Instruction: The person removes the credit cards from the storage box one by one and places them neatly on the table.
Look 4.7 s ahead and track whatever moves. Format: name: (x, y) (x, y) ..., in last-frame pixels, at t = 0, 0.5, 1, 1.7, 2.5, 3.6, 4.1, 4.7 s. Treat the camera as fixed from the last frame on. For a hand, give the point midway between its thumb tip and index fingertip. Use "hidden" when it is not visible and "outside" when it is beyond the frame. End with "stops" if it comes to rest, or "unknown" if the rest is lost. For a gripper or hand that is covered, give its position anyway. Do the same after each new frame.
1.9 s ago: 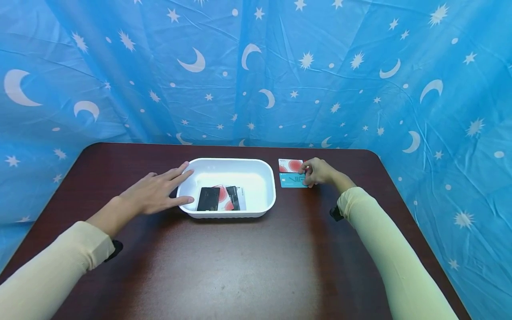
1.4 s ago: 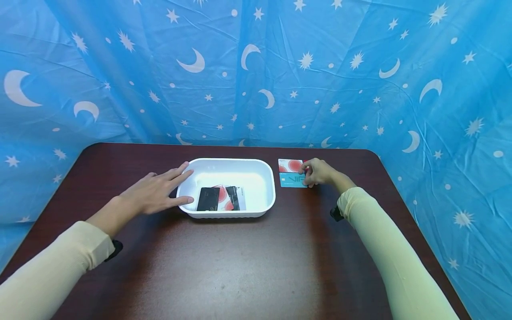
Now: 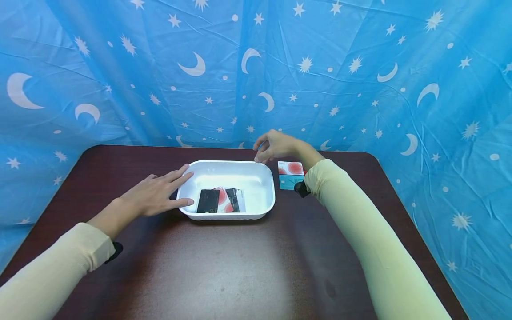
white card with red circles: (225, 201) (225, 201) (225, 201) (225, 201) (223, 201) (220, 201) (223, 199) (237, 186)
right hand: (249, 156) (233, 168) (221, 176) (213, 184) (214, 188) (211, 190) (215, 188) (234, 174)

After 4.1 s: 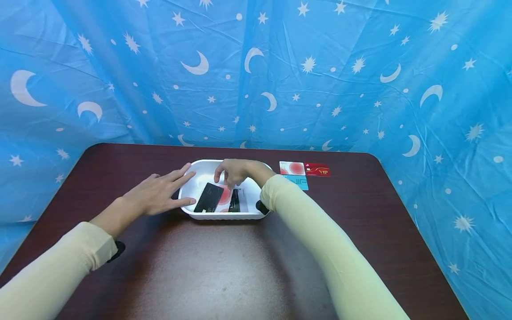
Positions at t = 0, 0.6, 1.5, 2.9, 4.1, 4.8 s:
white card with red circles: (225, 198) (239, 185) (273, 156) (319, 175) (323, 183) (323, 184)
right hand: (217, 187) (236, 174) (280, 151) (324, 172) (327, 182) (327, 182)

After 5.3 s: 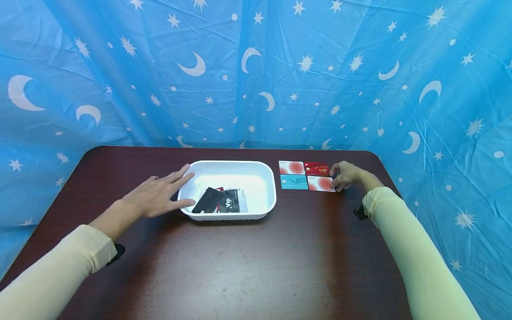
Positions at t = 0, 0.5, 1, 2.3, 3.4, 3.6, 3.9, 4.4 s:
right hand: (325, 181) (325, 181) (323, 175) (257, 157) (211, 167) (208, 171) (203, 175) (201, 183)

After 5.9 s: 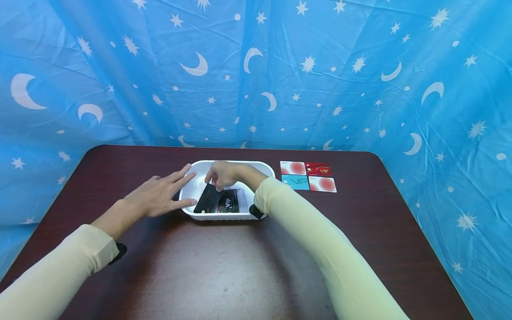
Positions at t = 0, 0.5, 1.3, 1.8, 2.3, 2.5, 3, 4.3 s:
plain black card: (208, 199) (212, 199) (241, 179) (259, 169) (279, 165) (287, 167) (296, 182) (298, 199)
right hand: (206, 186) (210, 187) (245, 170) (265, 160) (286, 157) (293, 159) (303, 175) (304, 193)

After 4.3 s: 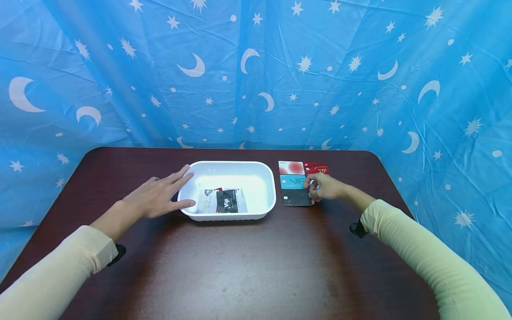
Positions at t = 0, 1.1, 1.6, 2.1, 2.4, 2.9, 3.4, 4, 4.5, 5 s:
right hand: (302, 193) (301, 192) (280, 163) (238, 166) (224, 170) (216, 181) (213, 186) stops

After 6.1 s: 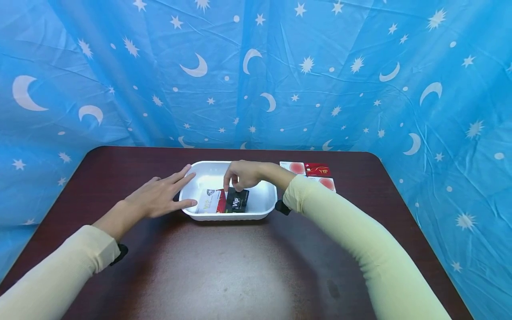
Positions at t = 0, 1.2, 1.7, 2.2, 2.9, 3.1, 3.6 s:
black card with white Vip lettering: (237, 201) (261, 189) (280, 178) (303, 176) (320, 186) (325, 188) (330, 195)
right hand: (225, 190) (263, 176) (285, 166) (309, 166) (326, 178) (331, 181) (334, 189)

